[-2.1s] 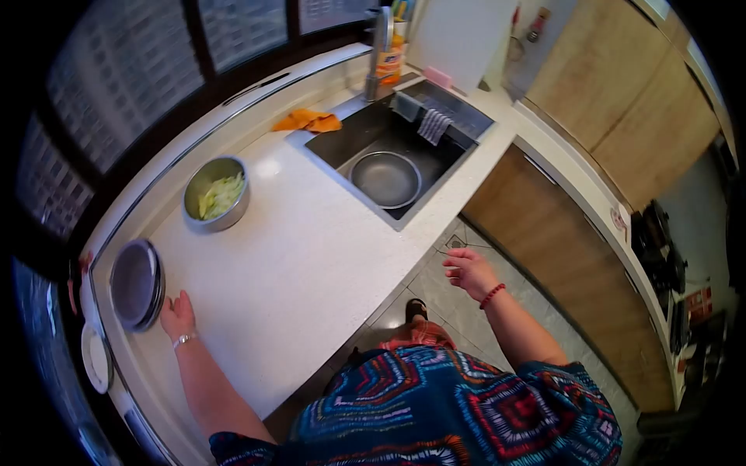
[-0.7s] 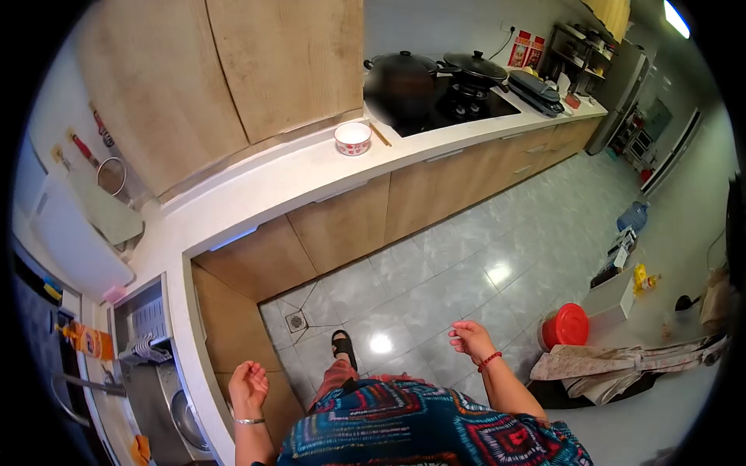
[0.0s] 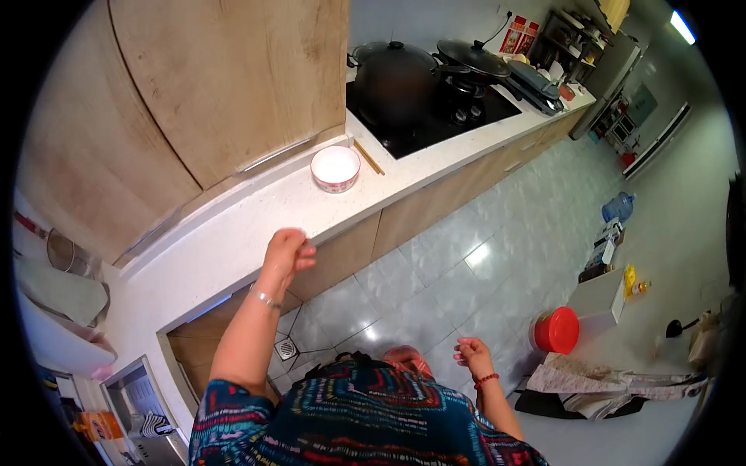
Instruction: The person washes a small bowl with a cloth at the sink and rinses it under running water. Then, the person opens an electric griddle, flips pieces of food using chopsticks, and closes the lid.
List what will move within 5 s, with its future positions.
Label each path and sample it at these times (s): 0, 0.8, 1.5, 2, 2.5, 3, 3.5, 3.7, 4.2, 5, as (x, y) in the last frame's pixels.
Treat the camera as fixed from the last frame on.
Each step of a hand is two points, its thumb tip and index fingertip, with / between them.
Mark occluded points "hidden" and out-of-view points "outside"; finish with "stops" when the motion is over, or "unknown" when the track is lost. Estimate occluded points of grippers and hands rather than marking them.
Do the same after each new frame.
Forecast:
small white bowl with red pattern: (336, 169) (320, 181) (208, 322) outside outside outside outside outside outside outside
left hand: (301, 232)/(302, 234) (321, 202)/(317, 199) (222, 344)/(211, 326) outside outside outside outside outside outside outside
right hand: (461, 347)/(458, 342) (469, 264)/(465, 262) (408, 257)/(403, 256) (228, 369)/(227, 369) (155, 446)/(155, 447) (174, 465)/outside outside outside outside outside

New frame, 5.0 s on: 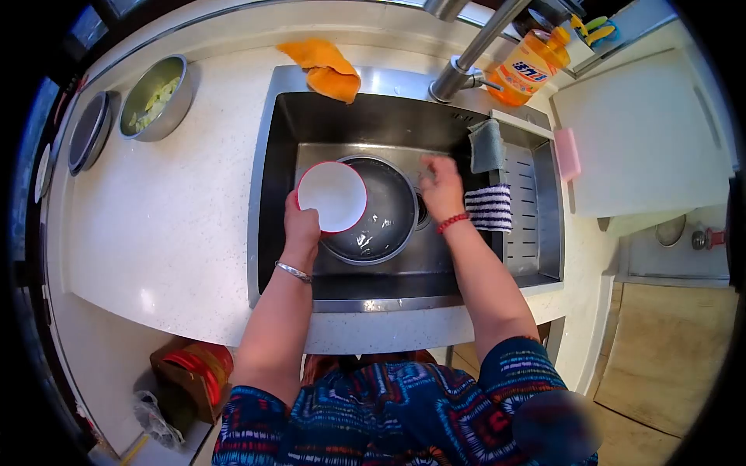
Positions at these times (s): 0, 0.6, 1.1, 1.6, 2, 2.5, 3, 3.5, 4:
small white bowl with red pattern: (332, 196) (343, 191) (341, 194) (349, 191) (338, 197) (344, 193) (352, 190) stops
grey-green dishcloth: (486, 146) (479, 130) (365, 183) (359, 192) (339, 188) (348, 183) (346, 189) (344, 195) (353, 188)
left hand: (313, 212)/(307, 186) (326, 207)/(320, 180) (329, 194)/(326, 183) (333, 190)/(335, 180) (326, 192)/(323, 182) (331, 191)/(329, 181) (330, 187)/(328, 177) (336, 190)/(332, 180) (340, 192)/(340, 180)
right hand: (424, 178)/(424, 162) (480, 141)/(484, 142) (330, 215)/(329, 193) (325, 229)/(321, 213) (327, 233)/(327, 214) (332, 218)/(331, 204) (327, 227)/(332, 222) (336, 224)/(340, 221) (346, 213)/(351, 206)

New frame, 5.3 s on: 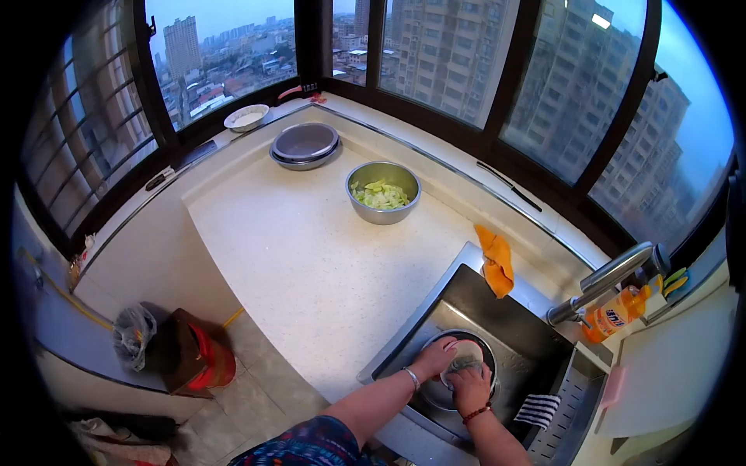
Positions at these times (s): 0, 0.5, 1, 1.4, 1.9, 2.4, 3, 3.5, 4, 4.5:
grey-green dishcloth: (464, 365) (460, 362) (467, 362) (463, 361) (466, 366) (460, 371) (456, 365) (453, 368) (456, 369) (479, 371)
right hand: (454, 382)/(452, 376) (449, 378)/(445, 369) (456, 380)/(451, 373) (459, 379)/(451, 373) (456, 385)/(459, 371) (444, 382)/(448, 369) (447, 379)/(443, 367) (447, 384)/(445, 375) (453, 381)/(454, 376) (490, 365)/(485, 359)

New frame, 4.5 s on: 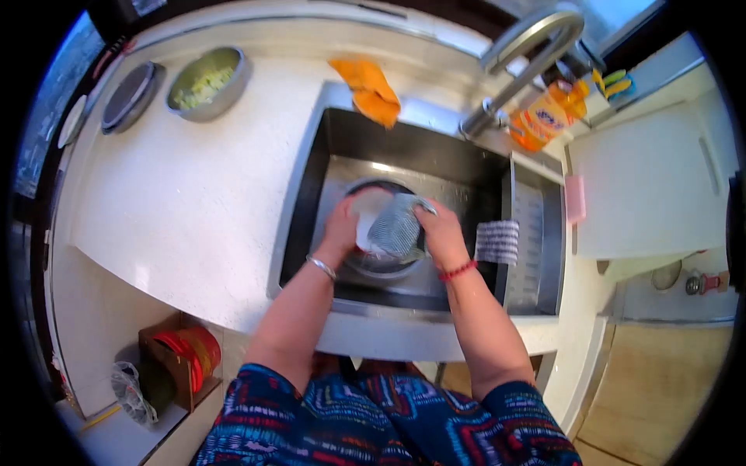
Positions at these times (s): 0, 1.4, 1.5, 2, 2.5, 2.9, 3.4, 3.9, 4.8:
small white bowl with red pattern: (373, 219) (390, 237) (390, 251) (382, 225) (400, 224) (447, 268) (373, 228) (376, 241) (395, 257)
grey-green dishcloth: (396, 226) (404, 236) (387, 234) (392, 230) (387, 257) (460, 288) (459, 286) (440, 264) (391, 241)
left hand: (354, 213)/(354, 198) (390, 235)/(379, 202) (386, 245)/(385, 223) (369, 234)/(368, 211) (385, 238)/(382, 205) (423, 272)/(442, 247) (360, 225)/(354, 206) (371, 234)/(359, 229) (381, 251)/(390, 229)
right hand: (407, 214)/(398, 208) (402, 220)/(396, 211) (392, 225)/(384, 218) (387, 214)/(387, 205) (378, 225)/(373, 219) (451, 275)/(450, 259) (459, 277)/(461, 255) (440, 252)/(443, 228) (406, 234)/(386, 211)

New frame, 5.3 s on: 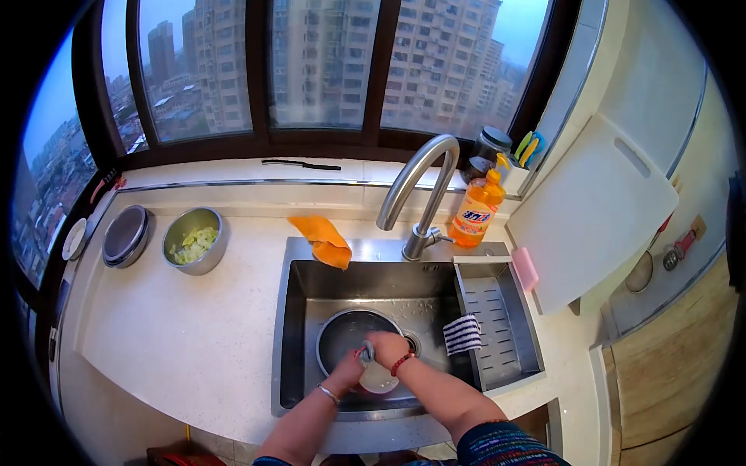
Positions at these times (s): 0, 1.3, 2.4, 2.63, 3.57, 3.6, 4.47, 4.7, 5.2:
small white bowl with red pattern: (377, 372) (351, 341) (366, 355) (361, 352) (352, 342) (352, 342) (352, 340) (353, 340) (367, 350)
grey-green dishcloth: (367, 352) (375, 343) (359, 364) (359, 362) (415, 333) (415, 332) (415, 305) (429, 308) (365, 343)
left hand: (364, 369)/(362, 352) (343, 344)/(334, 335) (349, 337)/(356, 335) (352, 340)/(355, 336) (342, 334)/(328, 322) (342, 334)/(328, 322) (342, 333)/(328, 320) (342, 333)/(328, 321) (350, 337)/(354, 329)
right hand: (371, 349)/(370, 345) (373, 352)/(382, 332) (361, 353)/(358, 351) (362, 346)/(361, 344) (408, 319)/(412, 319) (408, 317)/(413, 318) (429, 291)/(433, 292) (437, 288)/(436, 287) (378, 336)/(373, 330)

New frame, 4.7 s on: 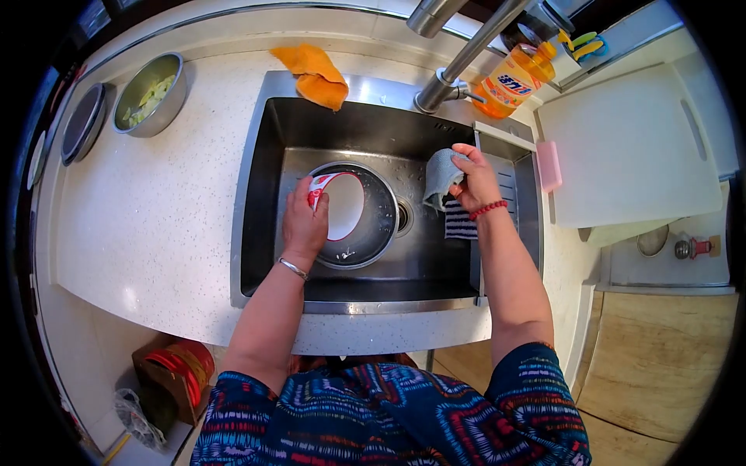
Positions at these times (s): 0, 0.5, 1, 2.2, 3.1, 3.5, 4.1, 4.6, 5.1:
small white bowl with red pattern: (337, 205) (353, 220) (351, 218) (338, 205) (327, 211) (345, 235) (346, 176) (367, 145) (355, 170)
grey-green dishcloth: (442, 178) (352, 211) (343, 213) (469, 159) stops
left hand: (324, 195)/(308, 177) (333, 201)/(340, 190) (339, 207)/(340, 195) (322, 202)/(320, 193) (324, 227)/(313, 195) (335, 230)/(325, 223) (328, 170)/(318, 150) (351, 153)/(348, 120) (338, 173)/(347, 170)
right hand: (456, 155)/(454, 154) (371, 204)/(365, 194) (342, 226)/(347, 207) (499, 163)/(513, 157) (479, 211)/(488, 189) (506, 256)/(515, 237) (464, 91)/(463, 89) (472, 89)/(465, 86) (472, 88)/(465, 86)

